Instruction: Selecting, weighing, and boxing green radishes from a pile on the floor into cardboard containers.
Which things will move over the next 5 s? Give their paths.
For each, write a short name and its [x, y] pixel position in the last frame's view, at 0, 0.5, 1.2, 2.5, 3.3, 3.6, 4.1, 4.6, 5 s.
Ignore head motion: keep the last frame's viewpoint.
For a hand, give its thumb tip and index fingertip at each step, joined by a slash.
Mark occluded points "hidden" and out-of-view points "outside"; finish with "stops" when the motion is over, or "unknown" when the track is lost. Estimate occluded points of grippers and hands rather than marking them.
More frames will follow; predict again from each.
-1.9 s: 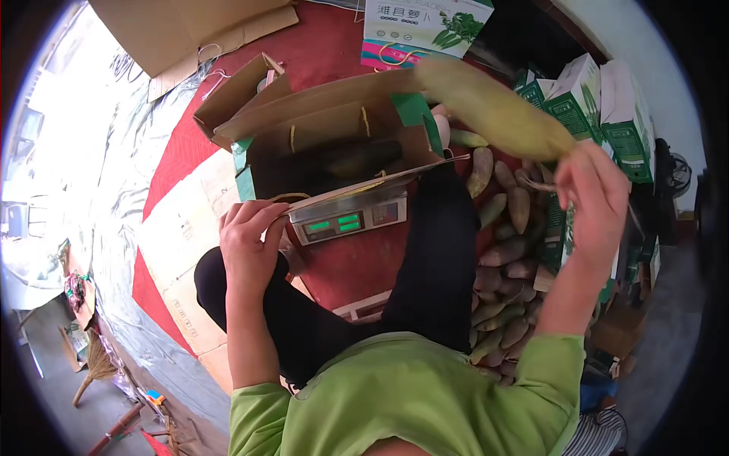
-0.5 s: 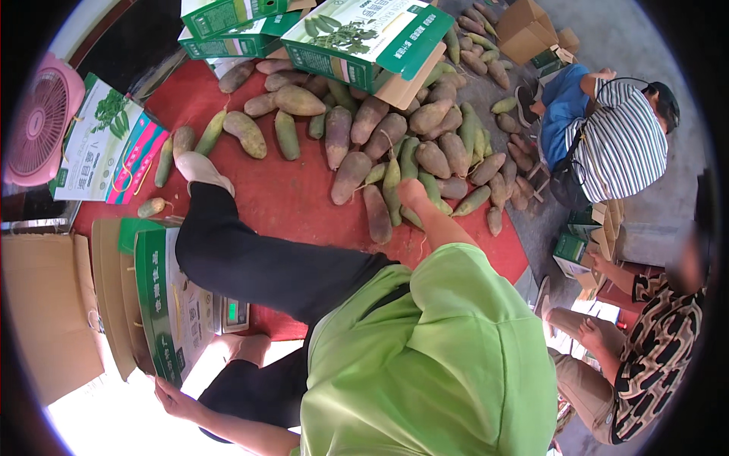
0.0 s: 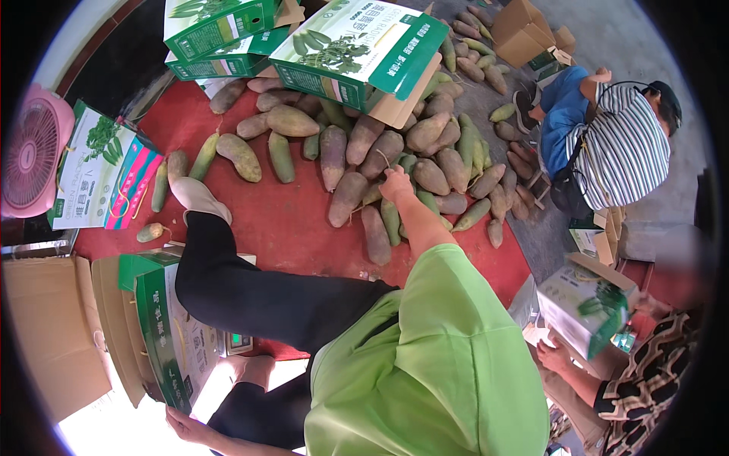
green and white cardboard gift box: [160, 325] [162, 333] [155, 344] [157, 370] [169, 341] [162, 333] [165, 345] [161, 328] [157, 351]
green radish with a thin root: [391, 217] [392, 216] [378, 205] [138, 373] hidden hidden hidden hidden hidden
brownish green radish: hidden hidden hidden hidden [376, 195] [376, 195] [376, 195] [407, 182] [364, 198]
left hand: [168, 410]/[167, 405] [173, 413]/[169, 407] [179, 404]/[179, 400] [185, 405]/[179, 400] [175, 410]/[170, 401] [164, 419]/[163, 410] [170, 416]/[166, 407] [164, 405]/[160, 399] [172, 406]/[171, 403]
right hand: [380, 187]/[387, 172] [377, 174]/[381, 172] [362, 178]/[356, 173] [114, 384]/[114, 388] [316, 174]/[307, 174] [379, 226]/[377, 225] [370, 196]/[369, 195] [428, 191]/[421, 194] [377, 181]/[370, 176]

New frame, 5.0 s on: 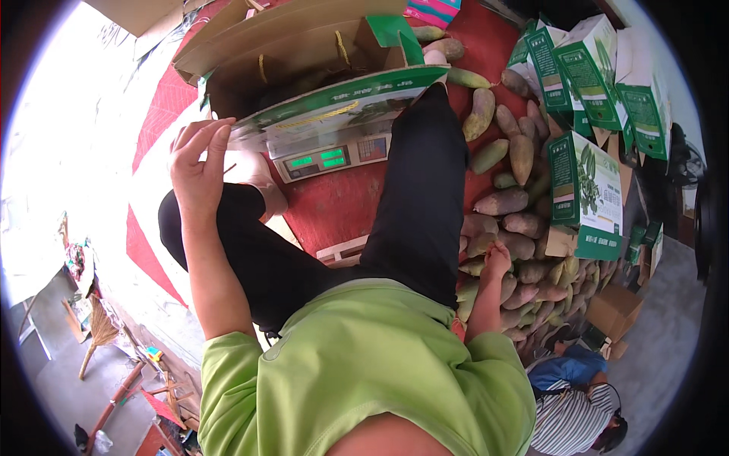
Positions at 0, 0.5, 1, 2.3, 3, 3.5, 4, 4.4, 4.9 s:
green and white cardboard gift box: [313, 85] [294, 87] [287, 97] [315, 87] [310, 75] [314, 85] [322, 86] [314, 83] [302, 87]
brownish green radish: [482, 243] [550, 138] [320, 9] hidden hidden hidden hidden hidden hidden
stout green radish: hidden hidden hidden [472, 284] [468, 282] [482, 267] [473, 245] [513, 146] outside
left hand: [226, 126]/[227, 121] [240, 146]/[239, 141] [238, 143]/[238, 137] [194, 119]/[198, 108] [194, 118]/[200, 106] [207, 122]/[212, 111] [225, 122]/[226, 117] [231, 125]/[230, 123] [232, 126]/[230, 123]
right hand: [493, 246]/[495, 239] [576, 167]/[577, 159] outside [424, 262]/[424, 261] [449, 275]/[448, 278] [468, 267]/[459, 269] [462, 240]/[463, 243] [497, 159]/[520, 140] [330, 26]/outside

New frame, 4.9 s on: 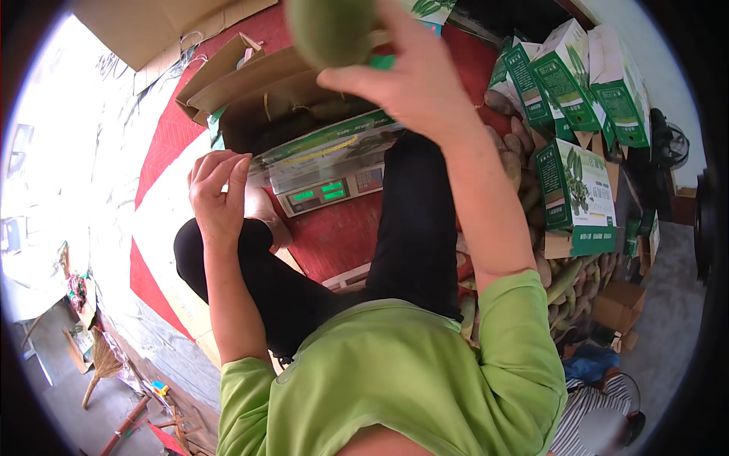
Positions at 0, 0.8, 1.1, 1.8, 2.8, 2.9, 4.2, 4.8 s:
green and white cardboard gift box: [308, 125] [321, 119] [312, 117] [309, 121] [314, 125] [316, 124] [314, 120] [311, 125]
long tapered green radish: [488, 281] [488, 281] [488, 281] [488, 281] [479, 276] [478, 275] [501, 199] [427, 87]
left hand: [246, 161]/[244, 159] [215, 158]/[223, 150] [203, 154]/[210, 146] [205, 146]/[211, 140] [199, 156]/[207, 145] [200, 155]/[208, 144] [238, 168]/[240, 167] [240, 164]/[240, 163]
right hand: [338, 74]/[347, 17] [429, 256]/[434, 249] [421, 270]/[423, 266] [431, 275]/[432, 272] [471, 270]/[466, 273] [471, 269]/[466, 272] [507, 223]/[494, 219] [466, 103]/[450, 105]

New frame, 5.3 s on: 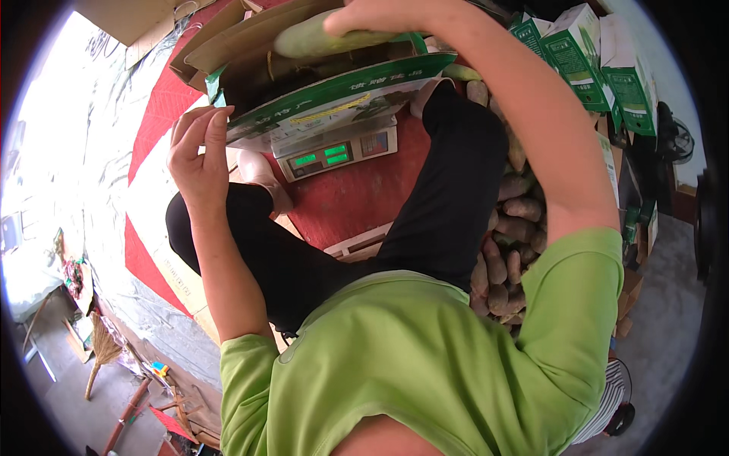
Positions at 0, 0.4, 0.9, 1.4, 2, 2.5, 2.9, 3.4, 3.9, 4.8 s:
green and white cardboard gift box: [319, 82] [315, 86] [316, 86] [323, 79] [311, 67] [301, 70] [210, 107] [144, 275] [232, 356] hidden
long tapered green radish: [330, 38] [314, 70] [314, 70] [314, 70] hidden hidden hidden hidden hidden hidden
left hand: [223, 113]/[227, 109] [201, 117]/[207, 112] [198, 115]/[204, 110] [203, 111]/[208, 106] [280, 117]/[276, 92] [279, 108]/[281, 104] [175, 174]/[173, 175] [154, 334]/[156, 336] [216, 379]/[208, 376] [311, 151]/[320, 133]
right hand: [340, 24]/[366, 11] outside [480, 31]/[473, 28] [472, 29]/[466, 28] outside outside outside [137, 209]/[134, 209] [214, 323]/[212, 307] [553, 121]/[541, 123]

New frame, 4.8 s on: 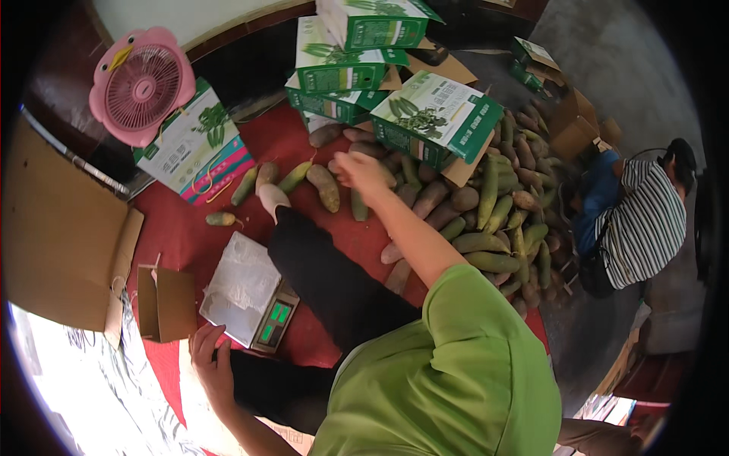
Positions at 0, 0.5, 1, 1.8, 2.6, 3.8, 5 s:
green and white cardboard gift box: [435, 116] [436, 117] [440, 120] [433, 120] [454, 159] [165, 248] [187, 290]
left hand: [228, 344]/[223, 332] [232, 323]/[230, 314] [233, 326]/[230, 315] [233, 330]/[231, 321] [233, 325]/[231, 316] [245, 332]/[236, 317] [194, 337]/[180, 323]
right hand: [339, 154]/[337, 165] [462, 155]/[455, 162] [468, 153]/[469, 158] [457, 148]/[452, 156] [499, 142]/[493, 142] [214, 193]/[212, 190] [251, 212]/[242, 214]

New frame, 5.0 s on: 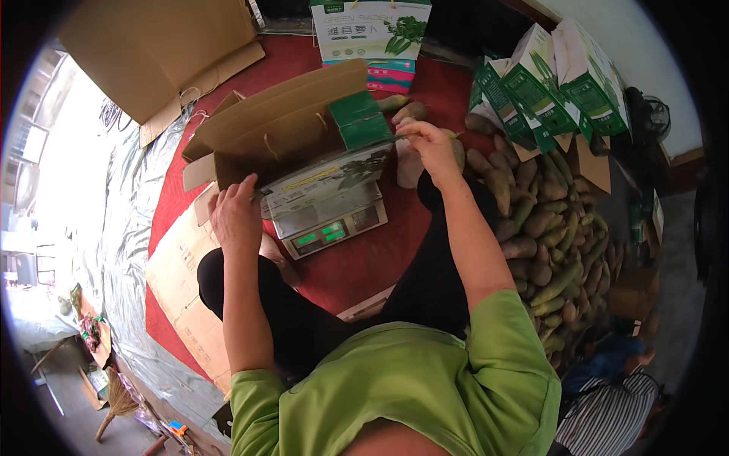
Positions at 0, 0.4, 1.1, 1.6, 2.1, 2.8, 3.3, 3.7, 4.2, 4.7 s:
green and white cardboard gift box: [305, 154] [297, 158] [301, 161] [325, 156] [306, 162] [303, 157] [311, 157] [307, 164] [305, 168] [311, 152]
thick dark green radish: hidden hidden hidden hidden [537, 286] [537, 286] [524, 297] [506, 270] [428, 76] [257, 176]
left hand: [255, 199]/[254, 176] [262, 208]/[267, 201] [261, 210]/[267, 198] [251, 207]/[258, 196] [239, 210]/[247, 197] [236, 207]/[241, 195] [251, 215]/[260, 200] [259, 216]/[266, 202] stops
right hand: [409, 137]/[400, 131] [352, 108]/[344, 107] [340, 145]/[338, 141] [424, 120]/[419, 106] [472, 254]/[469, 246] [525, 313]/[531, 298] [523, 319]/[528, 307] [511, 294]/[522, 276] [435, 115]/[450, 67] [282, 166]/[275, 148]

